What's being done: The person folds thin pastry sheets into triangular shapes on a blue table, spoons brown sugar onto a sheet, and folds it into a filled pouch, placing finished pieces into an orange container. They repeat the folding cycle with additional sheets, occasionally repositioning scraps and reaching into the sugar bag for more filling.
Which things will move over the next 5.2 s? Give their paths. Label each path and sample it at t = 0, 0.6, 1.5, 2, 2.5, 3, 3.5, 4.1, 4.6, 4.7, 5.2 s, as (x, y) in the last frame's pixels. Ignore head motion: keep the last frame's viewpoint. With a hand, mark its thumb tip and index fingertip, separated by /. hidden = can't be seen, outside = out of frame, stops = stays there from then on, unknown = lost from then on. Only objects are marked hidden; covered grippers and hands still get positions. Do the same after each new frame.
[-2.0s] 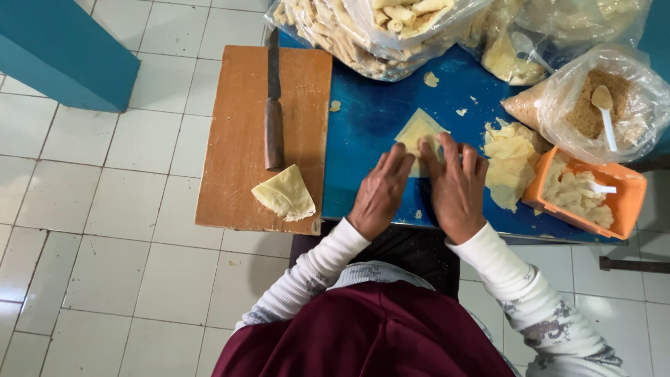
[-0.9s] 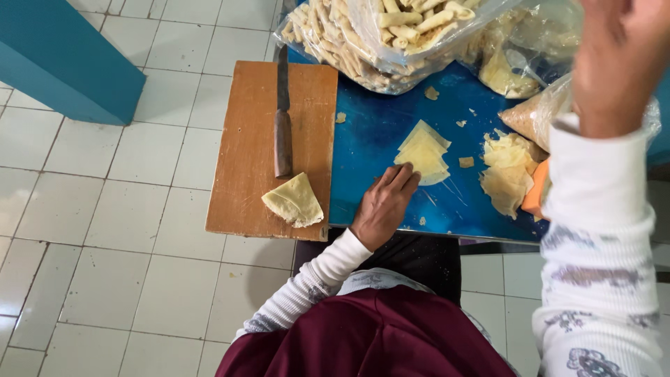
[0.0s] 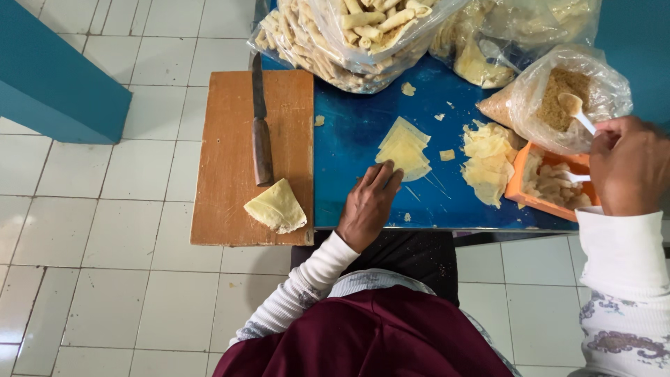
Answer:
white plastic spoon: (580, 115) (567, 118) (422, 165) (580, 101) (571, 108) stops
left hand: (397, 187)/(400, 170) (391, 176)/(390, 166) (383, 170)/(376, 167) (384, 167)/(384, 168) (389, 171)/(389, 159) (402, 174)/(399, 156) (397, 169)/(398, 161) (394, 168)/(396, 165) (397, 162)/(398, 157) (400, 168)/(400, 157) (402, 169)/(400, 150)
right hand: (605, 134)/(601, 136) (593, 140)/(587, 134) (454, 172)/(450, 165) (598, 143)/(591, 131) (430, 170)/(436, 168) (422, 171)/(418, 163) (416, 158)/(418, 157) (409, 167)/(408, 160) (409, 163)/(410, 156) stops

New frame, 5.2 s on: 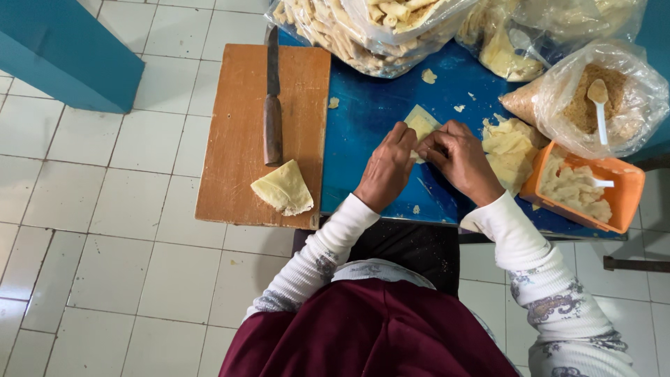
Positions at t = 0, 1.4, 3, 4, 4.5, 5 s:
white plastic spoon: (600, 109) (600, 109) hidden (607, 115) (614, 119) (441, 146)
left hand: (413, 160)/(413, 141) (412, 153)/(414, 144) (397, 172)/(415, 150) (388, 170)/(408, 152) (399, 160)/(395, 142) (398, 151)/(391, 143)
right hand: (422, 153)/(425, 146) (422, 152)/(425, 143) outside (628, 134)/(620, 134) (633, 134)/(633, 135) (464, 152)/(462, 145)

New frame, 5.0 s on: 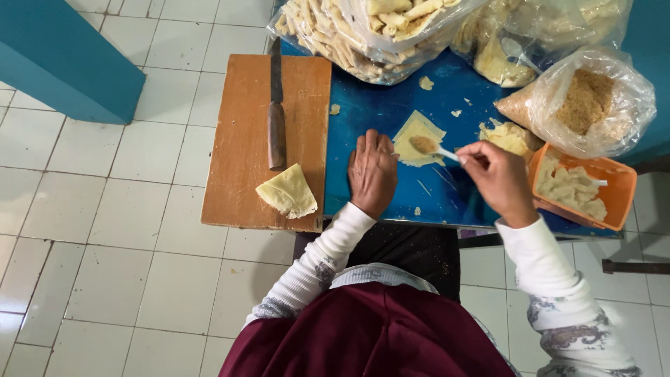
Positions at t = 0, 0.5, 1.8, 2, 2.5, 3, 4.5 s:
white plastic spoon: (439, 151) (436, 155) (588, 114) stops
left hand: (397, 156)/(390, 149) (392, 146)/(390, 148) (410, 148)/(410, 135) (409, 158)/(409, 139) (413, 167)/(413, 149) (401, 145)/(409, 142) (407, 143)/(405, 136)
right hand: (462, 156)/(459, 150) (462, 163)/(465, 159) (438, 155)/(433, 147) (436, 164)/(429, 148) (431, 146)/(433, 145) (422, 150)/(421, 144) (430, 153)/(423, 139)

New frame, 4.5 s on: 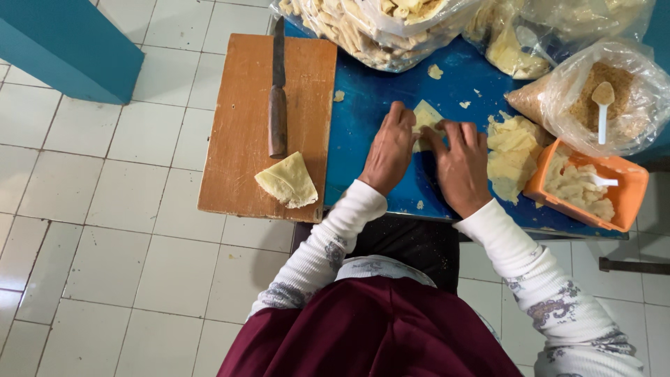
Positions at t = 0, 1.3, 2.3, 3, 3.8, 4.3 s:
white plastic spoon: (603, 110) hidden (613, 118) (619, 123) (428, 174) (428, 173)
thin pastry sheet: hidden (431, 125) (415, 164) stops
left hand: (411, 134)/(409, 126) (418, 126)/(420, 106) (392, 171)/(405, 148) (383, 175)/(383, 143) (390, 172)/(389, 142) (390, 170)/(391, 140)
right hand: (434, 145)/(427, 131) outside (630, 146)/(625, 144) (641, 146)/(638, 143) (455, 184)/(453, 179) (456, 181)/(454, 177)

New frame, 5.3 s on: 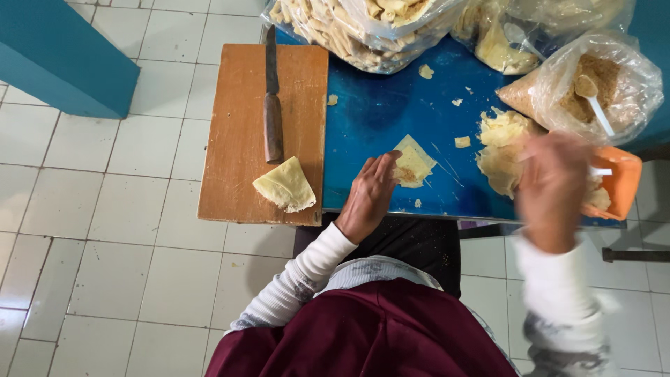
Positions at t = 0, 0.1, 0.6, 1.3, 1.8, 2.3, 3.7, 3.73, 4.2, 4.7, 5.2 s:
thin pastry sheet: (411, 162) (411, 162) (410, 164) (410, 161) (410, 160) (406, 159) (409, 141) (410, 141) (492, 55) hidden hidden
left hand: (395, 181)/(398, 153) (394, 180)/(397, 153) (402, 188)/(400, 157) (398, 177)/(398, 170) (397, 171)/(398, 169) (400, 166)/(398, 163) (400, 167)/(389, 153) (400, 167)/(390, 154) (400, 161)/(393, 157) (393, 156)/(398, 147) (395, 162)/(392, 137)
right hand: (522, 157)/(516, 151) (465, 178)/(458, 171) (427, 184)/(422, 169) (420, 166)/(422, 165) (412, 176)/(408, 168) (409, 170)/(411, 165) (438, 147)/(414, 121) (441, 146)/(413, 118) (492, 66)/(499, 60) (652, 12)/(630, 22) (604, 117)/(608, 120)

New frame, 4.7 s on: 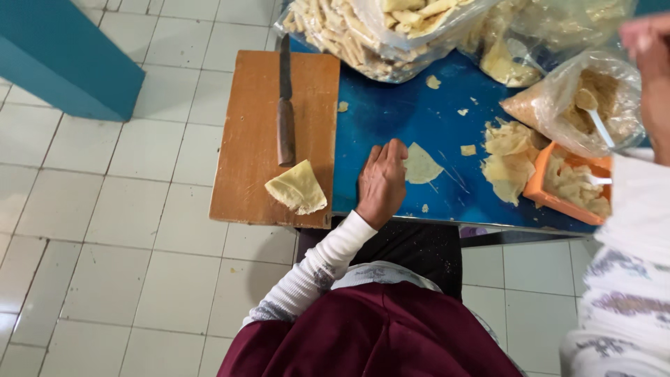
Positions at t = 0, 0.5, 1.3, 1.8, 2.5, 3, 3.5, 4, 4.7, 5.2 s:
white plastic spoon: (595, 115) (586, 114) (593, 130) (479, 158) (420, 190) (596, 114) (570, 116) stops
thin pastry sheet: (421, 165) (421, 165) (421, 165) (421, 165) (421, 165) (421, 165) (411, 178) (406, 179) (412, 170) (412, 169)
left hand: (397, 163)/(402, 154) (399, 169)/(397, 144) (390, 176)/(390, 153) (378, 184)/(375, 153) (385, 184)/(379, 152) (396, 192)/(396, 164) (398, 201)/(398, 177) (402, 206)/(400, 181) (394, 185)/(396, 180) (396, 181)/(396, 178)
right hand: (646, 32)/(625, 41) (600, 131)/(604, 133) (616, 138)/(611, 138) (512, 175)/(503, 168) (450, 203)/(446, 196) (612, 143)/(606, 139) (429, 198)/(433, 188) (418, 195)/(414, 185) (409, 186)/(408, 180) (406, 181)/(407, 177)

